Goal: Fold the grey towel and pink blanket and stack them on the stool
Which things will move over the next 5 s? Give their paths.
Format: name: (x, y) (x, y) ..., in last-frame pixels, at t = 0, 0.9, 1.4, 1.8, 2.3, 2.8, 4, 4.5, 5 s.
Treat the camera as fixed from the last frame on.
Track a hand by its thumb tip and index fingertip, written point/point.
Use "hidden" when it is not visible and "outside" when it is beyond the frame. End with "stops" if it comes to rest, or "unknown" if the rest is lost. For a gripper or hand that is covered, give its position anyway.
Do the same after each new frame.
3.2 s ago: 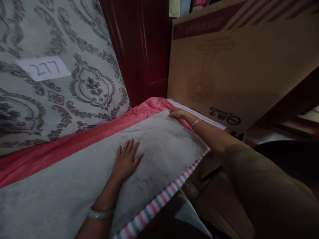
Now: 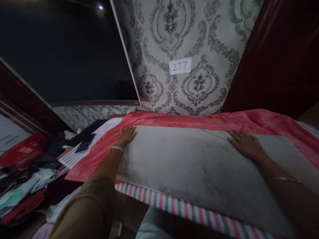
left hand: (138, 130)/(137, 126) (130, 151)/(132, 143) (155, 158)/(156, 152) (190, 148)/(189, 144) (186, 129)/(184, 126) (191, 132)/(191, 129) unknown
right hand: (230, 137)/(229, 131) (240, 154)/(241, 146) (243, 173)/(240, 160) (212, 159)/(208, 150) (206, 136)/(203, 130) (194, 135)/(192, 128) (254, 167)/(257, 156) (209, 176)/(207, 159) (234, 176)/(231, 159)

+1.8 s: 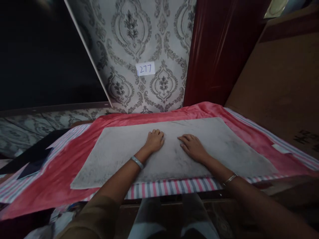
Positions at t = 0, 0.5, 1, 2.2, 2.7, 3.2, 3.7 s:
left hand: (164, 140)/(163, 137) (159, 126)/(157, 123) (163, 127)/(164, 125) unknown
right hand: (181, 145)/(177, 139) (175, 128)/(172, 124) (166, 129)/(164, 124) (207, 142)/(208, 135) (181, 159)/(178, 146) (197, 152)/(193, 141) (222, 145)/(225, 136)

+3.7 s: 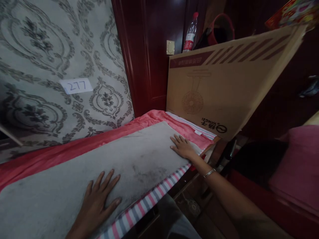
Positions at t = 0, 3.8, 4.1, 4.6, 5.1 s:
left hand: (117, 197)/(119, 177) outside outside outside (64, 198)/(58, 188)
right hand: (171, 146)/(171, 138) (146, 154)/(143, 147) (144, 153)/(143, 147) stops

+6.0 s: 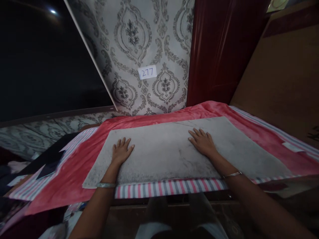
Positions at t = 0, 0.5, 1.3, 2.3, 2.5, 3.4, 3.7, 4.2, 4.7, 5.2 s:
left hand: (132, 146)/(129, 139) (148, 142)/(144, 135) (173, 142)/(169, 132) (171, 140)/(168, 131) (171, 139)/(169, 130) stops

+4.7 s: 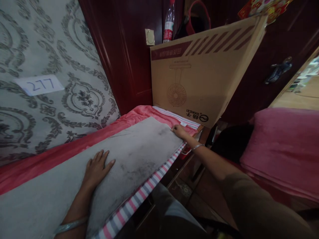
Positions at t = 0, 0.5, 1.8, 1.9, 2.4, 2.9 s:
left hand: (111, 161)/(107, 152) (112, 161)/(108, 153) (147, 128)/(147, 124) (145, 124)/(143, 121) (149, 119)/(148, 120) (156, 124)/(154, 118)
right hand: (172, 129)/(171, 131) (172, 131)/(172, 131) (170, 136)/(168, 137) (169, 136)/(167, 137) (169, 136)/(166, 136) (168, 136)/(164, 131)

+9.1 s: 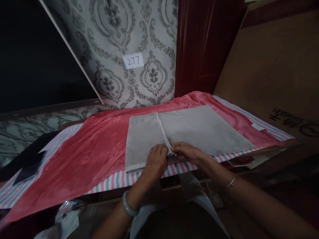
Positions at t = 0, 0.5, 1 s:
left hand: (164, 156)/(169, 153) (160, 153)/(167, 148) (161, 123)/(159, 117)

